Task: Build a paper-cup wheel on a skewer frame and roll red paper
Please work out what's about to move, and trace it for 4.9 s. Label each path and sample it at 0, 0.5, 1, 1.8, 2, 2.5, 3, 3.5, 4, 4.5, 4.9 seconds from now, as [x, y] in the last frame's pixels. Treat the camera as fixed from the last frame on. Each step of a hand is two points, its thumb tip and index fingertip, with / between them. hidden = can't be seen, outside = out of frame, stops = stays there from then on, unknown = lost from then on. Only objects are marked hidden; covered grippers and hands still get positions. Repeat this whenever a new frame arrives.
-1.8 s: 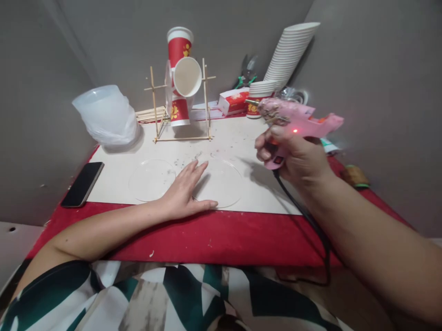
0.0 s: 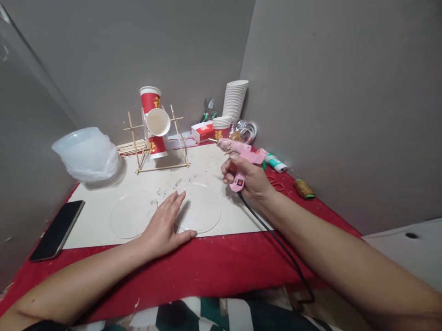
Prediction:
pink hot glue gun: [242, 153] [237, 157] [238, 160] [234, 163] [233, 163] [233, 165] [228, 167] [231, 172] [228, 167] stops
left hand: [194, 234]/[184, 195] [191, 233]/[183, 197] [190, 234]/[186, 207] [192, 231]/[187, 213] [194, 236]/[191, 213] [192, 235]/[185, 216] [194, 235]/[189, 217] [192, 229]/[190, 213] [194, 236]/[190, 213] [198, 248]/[193, 213] [202, 256]/[200, 216]
right hand: [228, 156]/[227, 169] [222, 160]/[224, 170] [221, 162]/[224, 171] [218, 167]/[223, 176] [218, 168]/[223, 177] [217, 169]/[222, 176] [213, 173]/[219, 183] [213, 180]/[215, 178] [212, 173]/[220, 181] stops

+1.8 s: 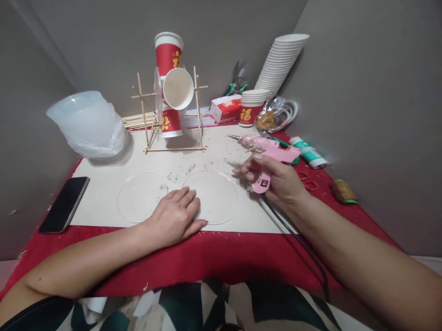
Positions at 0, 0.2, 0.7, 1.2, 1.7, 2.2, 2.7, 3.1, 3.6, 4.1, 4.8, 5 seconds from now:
pink hot glue gun: [271, 151] [269, 151] [269, 153] [264, 156] [266, 162] [264, 156] [259, 159] [260, 158] [258, 158] [274, 142] [256, 153] [250, 162]
left hand: [205, 222]/[199, 201] [205, 226]/[203, 201] [203, 225]/[197, 204] [207, 226]/[201, 206] [204, 220]/[203, 202] [207, 227]/[203, 201] [210, 239]/[206, 202] [214, 248]/[214, 207] [213, 243]/[217, 209] [203, 222]/[213, 208] [205, 217]/[207, 203] [204, 217]/[208, 203]
right hand: [248, 155]/[250, 165] [248, 155]/[250, 166] [247, 156]/[249, 165] [242, 162]/[245, 174] [239, 169]/[241, 167] [242, 162]/[247, 172] [236, 165]/[243, 175] [239, 162]/[245, 172] [237, 160]/[245, 170] [248, 146]/[255, 153] [233, 160]/[231, 155] [231, 171]/[222, 159]

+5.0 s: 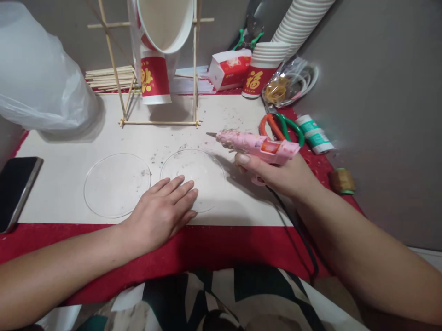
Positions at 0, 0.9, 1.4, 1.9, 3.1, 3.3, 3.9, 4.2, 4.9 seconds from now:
pink hot glue gun: [258, 147] [254, 150] [253, 153] [253, 151] [361, 90] [371, 88] [295, 109] [283, 110] [280, 109]
left hand: [193, 211]/[197, 193] [193, 213]/[197, 193] [193, 213]/[197, 193] [193, 215]/[198, 196] [339, 96]/[305, 113] unknown
right hand: [231, 157]/[220, 140] [230, 160]/[217, 147] [232, 164]/[215, 150] [234, 164]/[217, 149] [324, 91]/[306, 113] [330, 88]/[311, 110] [281, 110]/[280, 128] [269, 116]/[271, 131] [266, 118]/[272, 132]

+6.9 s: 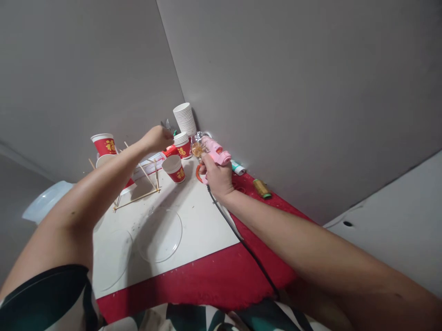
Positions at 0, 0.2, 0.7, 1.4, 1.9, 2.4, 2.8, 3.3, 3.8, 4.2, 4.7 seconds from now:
pink hot glue gun: [215, 152] [214, 152] [213, 152] [212, 152] [214, 153] [208, 163] [202, 170] [201, 173] [192, 181] [180, 201] [177, 203]
red paper cup with gold character: [181, 139] [181, 139] [181, 140] [177, 135] [171, 128] [144, 218] [149, 212] [151, 211] [150, 211] [148, 212] [147, 220]
left hand: [170, 144]/[172, 145] [175, 141]/[177, 142] [174, 141]/[175, 145] [173, 133]/[173, 137] [161, 123]/[163, 127] [136, 209]/[133, 216] [144, 203]/[142, 207] [144, 203]/[146, 207] [142, 203]/[148, 200] [136, 206]/[139, 203] [142, 220]/[143, 212]

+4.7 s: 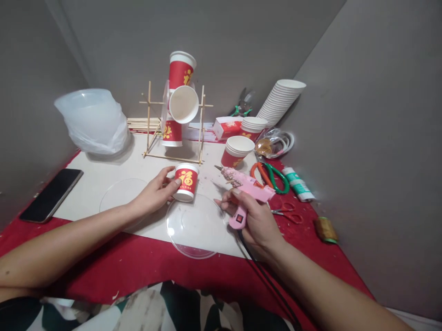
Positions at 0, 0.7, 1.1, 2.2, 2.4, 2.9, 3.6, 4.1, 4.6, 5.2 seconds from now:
pink hot glue gun: [248, 188] [275, 189] [272, 210] [269, 213] [270, 212] [283, 212] [285, 214] [285, 214] [286, 213] [308, 216]
red paper cup with gold character: [186, 182] [191, 183] [197, 186] [197, 189] [197, 189] [195, 188] [194, 189] [195, 186] [193, 168] [206, 159]
left hand: [181, 180]/[179, 170] [192, 176]/[190, 174] [200, 182]/[194, 182] [197, 185]/[195, 186] [198, 184]/[194, 186] [197, 176]/[185, 185] [196, 178]/[190, 185] [191, 170]/[180, 180] [184, 161]/[179, 166] [200, 170]/[203, 172]
right hand: [231, 189]/[230, 197] [249, 189]/[250, 198] [249, 211]/[247, 222] [247, 210]/[243, 220] [248, 208]/[243, 218] [254, 206]/[252, 219] [258, 207]/[252, 220] [259, 208]/[251, 219] [261, 209]/[253, 220] [277, 210]/[265, 220]

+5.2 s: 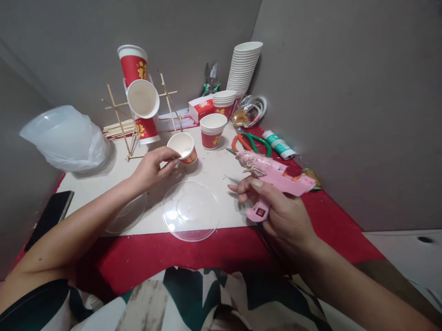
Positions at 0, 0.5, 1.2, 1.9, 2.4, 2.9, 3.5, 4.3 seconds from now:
pink hot glue gun: [275, 176] [283, 176] [283, 178] [351, 171] [344, 177] [338, 175] [336, 176] [348, 175]
red paper cup with gold character: [183, 149] [199, 146] stops
red paper cup with gold character: hidden hidden hidden [233, 90] [225, 93] [226, 93] [224, 93] [248, 50]
left hand: [178, 161]/[181, 162] [189, 157]/[198, 147] [141, 207]/[145, 192] [226, 84]/[222, 94] [222, 93]/[216, 100] [222, 93]/[218, 100] [222, 88]/[219, 93] [236, 52]/[239, 45]
right hand: [248, 178]/[243, 190] [255, 178]/[251, 190] [256, 181]/[251, 192] [314, 168]/[289, 186] [316, 176]/[280, 195] [308, 180]/[280, 194] [303, 186]/[279, 194] [314, 173]/[287, 193]

